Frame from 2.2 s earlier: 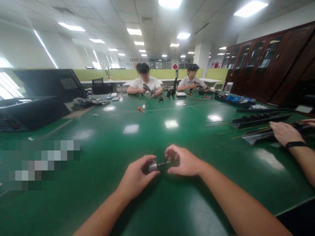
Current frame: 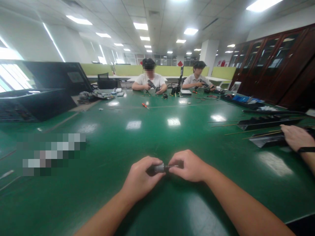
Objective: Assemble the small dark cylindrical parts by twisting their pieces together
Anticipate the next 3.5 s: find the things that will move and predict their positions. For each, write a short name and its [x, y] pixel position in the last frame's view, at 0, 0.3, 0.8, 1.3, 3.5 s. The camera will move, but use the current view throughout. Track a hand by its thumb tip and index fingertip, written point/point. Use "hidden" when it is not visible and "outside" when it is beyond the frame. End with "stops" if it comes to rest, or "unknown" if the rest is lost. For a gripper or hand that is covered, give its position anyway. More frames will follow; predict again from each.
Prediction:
dark cylindrical part with silver collar and shaft: [160, 168] [159, 167] [158, 166] [157, 164] [15, 230]
left hand: [163, 172]/[162, 165] [162, 171]/[161, 164] [160, 169]/[159, 162] [159, 168]/[158, 161] [120, 196]/[119, 177]
right hand: [171, 171]/[170, 170] [170, 169]/[169, 168] [171, 166]/[170, 165] [172, 165]/[171, 164] [164, 189]/[160, 182]

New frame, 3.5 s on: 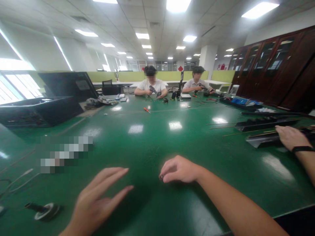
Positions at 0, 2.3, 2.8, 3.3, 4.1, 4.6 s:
dark cylindrical part with silver collar and shaft: [44, 211] [44, 211] [90, 183] [115, 169] [160, 168] [160, 167]
right hand: [163, 184]/[160, 179] [172, 191]/[160, 172] [172, 191]/[160, 172] [169, 179]/[162, 164] [167, 172]/[164, 167] [166, 170]/[164, 169]

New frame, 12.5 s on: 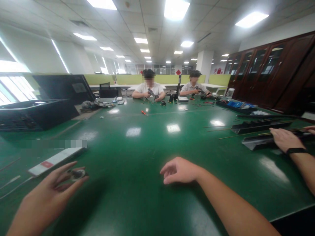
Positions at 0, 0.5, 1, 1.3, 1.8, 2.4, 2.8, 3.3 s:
dark cylindrical part with silver collar and shaft: hidden [159, 166] [161, 172] [160, 172] [160, 172] [159, 170] [158, 168] [156, 167]
right hand: [164, 186]/[160, 176] [172, 171]/[165, 156] [168, 180]/[164, 172] [167, 175]/[164, 173] [166, 174]/[164, 174] [167, 172]/[165, 172] [167, 171]/[166, 171] [169, 170]/[167, 169]

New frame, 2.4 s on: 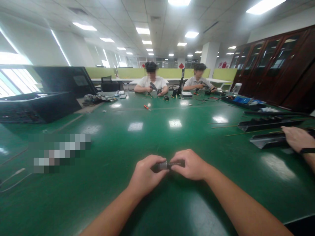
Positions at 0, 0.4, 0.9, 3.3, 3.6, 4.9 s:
dark cylindrical part with silver collar and shaft: [164, 166] [162, 165] [161, 164] [15, 229] stops
right hand: [172, 169]/[170, 168] [172, 168]/[171, 167] [173, 166]/[172, 165] [160, 186]/[156, 180] [161, 193]/[156, 185] [162, 166]/[165, 166]

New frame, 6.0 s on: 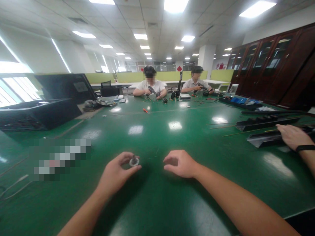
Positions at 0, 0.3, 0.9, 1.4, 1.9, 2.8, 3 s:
dark cylindrical part with silver collar and shaft: [134, 161] [156, 164] [158, 169] [158, 171] [156, 171] [154, 169] [154, 169]
left hand: [140, 167]/[135, 160] [160, 169]/[159, 161] [160, 173]/[159, 168] [161, 175]/[159, 169] [158, 175]/[157, 169] [156, 173]/[155, 168] [156, 173]/[154, 168]
right hand: [165, 169]/[164, 165] [172, 166]/[164, 155] [167, 173]/[163, 166] [165, 173]/[163, 171] [164, 173]/[164, 171] [166, 171]/[166, 169] [166, 170]/[166, 168]

